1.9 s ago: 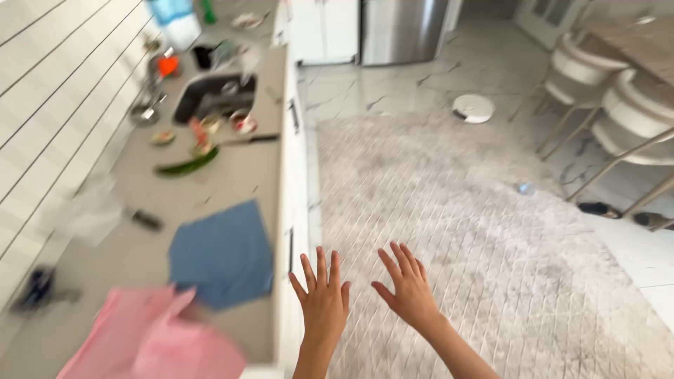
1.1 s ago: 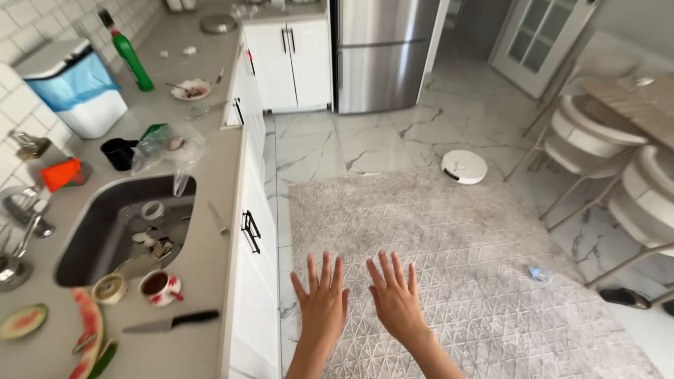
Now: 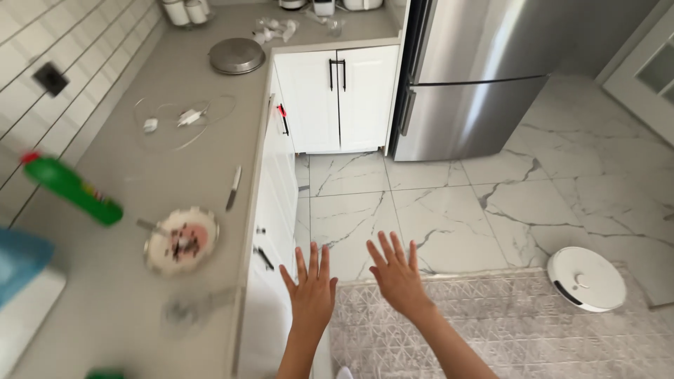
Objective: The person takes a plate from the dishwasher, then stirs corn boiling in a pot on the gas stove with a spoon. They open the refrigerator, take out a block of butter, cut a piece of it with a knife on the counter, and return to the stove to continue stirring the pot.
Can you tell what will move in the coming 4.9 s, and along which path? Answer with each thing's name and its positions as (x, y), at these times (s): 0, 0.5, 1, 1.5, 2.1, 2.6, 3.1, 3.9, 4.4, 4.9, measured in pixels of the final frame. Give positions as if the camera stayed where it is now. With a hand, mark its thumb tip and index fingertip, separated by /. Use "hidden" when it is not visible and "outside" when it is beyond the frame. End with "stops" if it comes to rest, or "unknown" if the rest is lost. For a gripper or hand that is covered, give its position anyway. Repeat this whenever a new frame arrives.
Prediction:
left hand: (334, 278)/(323, 248) (328, 172)/(318, 145) (313, 78)/(307, 57) outside outside outside outside (280, 44)/(263, 28) (317, 137)/(303, 141) (314, 191)/(296, 201)
right hand: (371, 268)/(369, 242) (362, 162)/(363, 141) (338, 71)/(336, 53) (336, 31)/(335, 14) outside outside outside (301, 27)/(289, 6) (315, 108)/(293, 103) (305, 188)/(281, 193)

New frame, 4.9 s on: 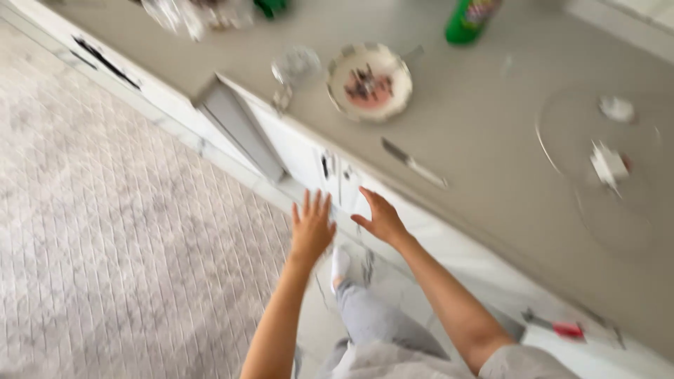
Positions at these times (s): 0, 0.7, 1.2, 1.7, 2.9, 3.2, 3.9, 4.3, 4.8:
narrow white cabinet door: (300, 153) (290, 137) (212, 91) (184, 104) outside stops
wide white cabinet door: (421, 232) (396, 202) (352, 150) (369, 212) (390, 213) stops
dishwasher door: hidden hidden (266, 75) (266, 75) (179, 3) (178, 17) stops
empty cream bowl with patterned rim: hidden hidden hidden hidden hidden hidden hidden (245, 54) (276, 87)
left hand: (334, 223)/(326, 191) (336, 169)/(332, 170) (218, 153)/(223, 155) (134, 128)/(133, 121) outside unknown
right hand: (351, 217)/(361, 187) (342, 184)/(349, 181) (313, 181)/(325, 179) (333, 243)/(339, 251) (323, 104)/(333, 97) (325, 80)/(335, 76) (311, 136)/(328, 115) (294, 154)/(312, 137) (314, 129)/(314, 125)

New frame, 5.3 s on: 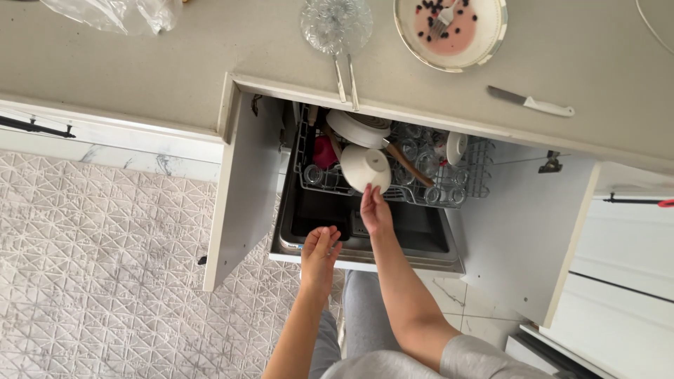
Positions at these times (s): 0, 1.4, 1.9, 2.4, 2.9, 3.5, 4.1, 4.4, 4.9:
narrow white cabinet door: (244, 189) (244, 189) (244, 189) (244, 189) (244, 189) (370, 230) (423, 148) (427, 157) (433, 120)
wide white cabinet door: (521, 232) (521, 232) (521, 232) (521, 232) (516, 253) (522, 244) (579, 177) (607, 196) (573, 177)
dishwasher door: (360, 226) (360, 226) (360, 226) (406, 237) (433, 172) (433, 172) (433, 172) hidden hidden
gray wire dishwasher rack: (392, 160) (400, 171) (401, 157) (421, 182) hidden hidden hidden hidden hidden
empty cream bowl with patterned rim: (365, 168) (365, 253) (360, 276) (294, 313) outside (426, 369) (565, 209) (578, 201) (450, 193)
left hand: (324, 230)/(328, 231) (309, 230)/(318, 219) (303, 240)/(314, 230) (256, 263)/(253, 243) (261, 299)/(273, 295) (393, 302)/(386, 288) (488, 176)/(479, 176) (497, 172)/(485, 170) (376, 155)/(386, 154)
right hand: (378, 187)/(373, 181) (478, 194)/(444, 175) (483, 172)/(444, 176) (471, 240)/(485, 226) (576, 307)/(567, 310) (507, 279)/(498, 272) (504, 158)/(493, 161) (517, 169)/(504, 171) (437, 143)/(414, 137)

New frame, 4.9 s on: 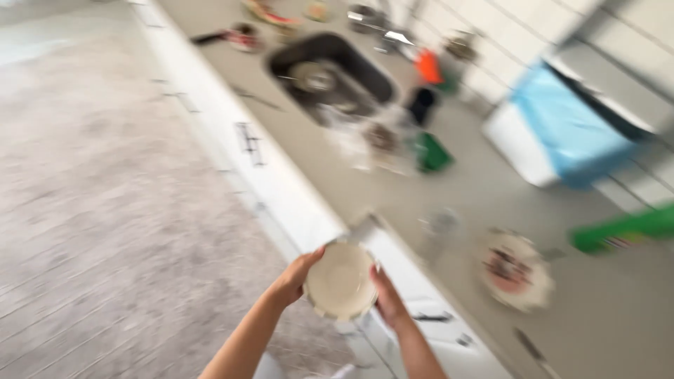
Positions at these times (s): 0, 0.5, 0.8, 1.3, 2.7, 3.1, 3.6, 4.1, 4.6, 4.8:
empty cream bowl with patterned rim: (341, 280) (41, 166) outside outside outside outside outside outside outside outside
left hand: (324, 248)/(336, 257) (95, 187)/(120, 173) outside/(14, 118) outside outside outside outside outside outside outside
right hand: (373, 265)/(363, 257) (190, 152)/(176, 161) (126, 85)/(95, 92) outside (187, 1)/outside (138, 4)/(147, 10) outside outside outside outside

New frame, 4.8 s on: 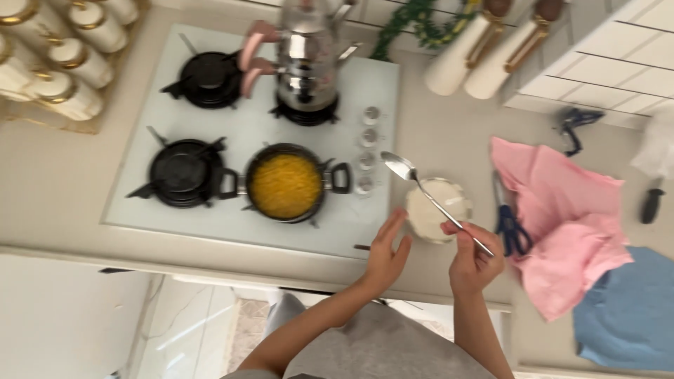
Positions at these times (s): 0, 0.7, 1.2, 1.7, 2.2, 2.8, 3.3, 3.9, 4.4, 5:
long metal spoon: (432, 200) (321, 191) (299, 207) (301, 207) (306, 192) (335, 211) (299, 203) (333, 206) (346, 201) (359, 197)
left hand: (405, 237)/(398, 212) (273, 195)/(264, 172) (261, 183)/(257, 162) (298, 218)/(288, 181) (296, 217)/(288, 183) (299, 215)/(288, 184) (293, 213)/(282, 184) (292, 209)/(280, 181) (293, 206)/(281, 178) (328, 199)/(330, 188)
right hand: (462, 234)/(466, 228) (384, 203)/(385, 197) (397, 225)/(393, 218) (365, 238)/(365, 230) (386, 215)/(396, 208) (409, 209)/(397, 213) (346, 245)/(343, 227) (414, 216)/(409, 215) (440, 195)/(423, 203) (469, 203)/(446, 208)

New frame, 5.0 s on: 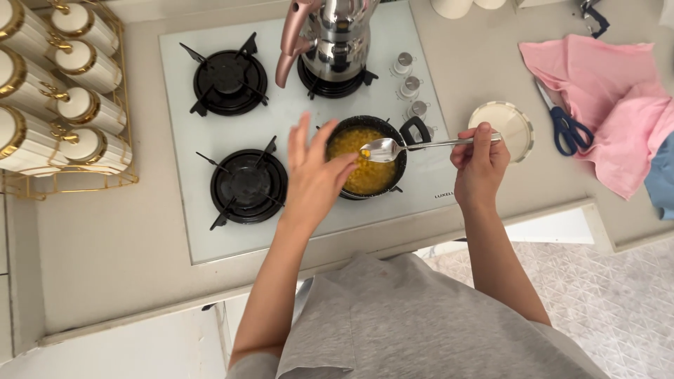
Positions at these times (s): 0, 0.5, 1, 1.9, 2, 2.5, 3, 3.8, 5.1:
long metal spoon: (423, 145) (429, 146) (427, 156) (407, 145) (407, 152) (370, 182) (400, 156) (361, 187) (369, 169)
left hand: (354, 167)/(352, 155) (367, 157)/(359, 159) (407, 260)/(410, 237) (300, 170)/(290, 158) (300, 169)/(290, 156) (300, 166)/(290, 154) stops
right hand: (488, 125)/(466, 138) (490, 126)/(468, 140) (491, 143)/(467, 154) (436, 151)/(424, 149) (440, 152)/(426, 150) (391, 204)/(391, 194) (408, 176)/(410, 169) (375, 220)/(373, 207) (398, 184)/(391, 178)

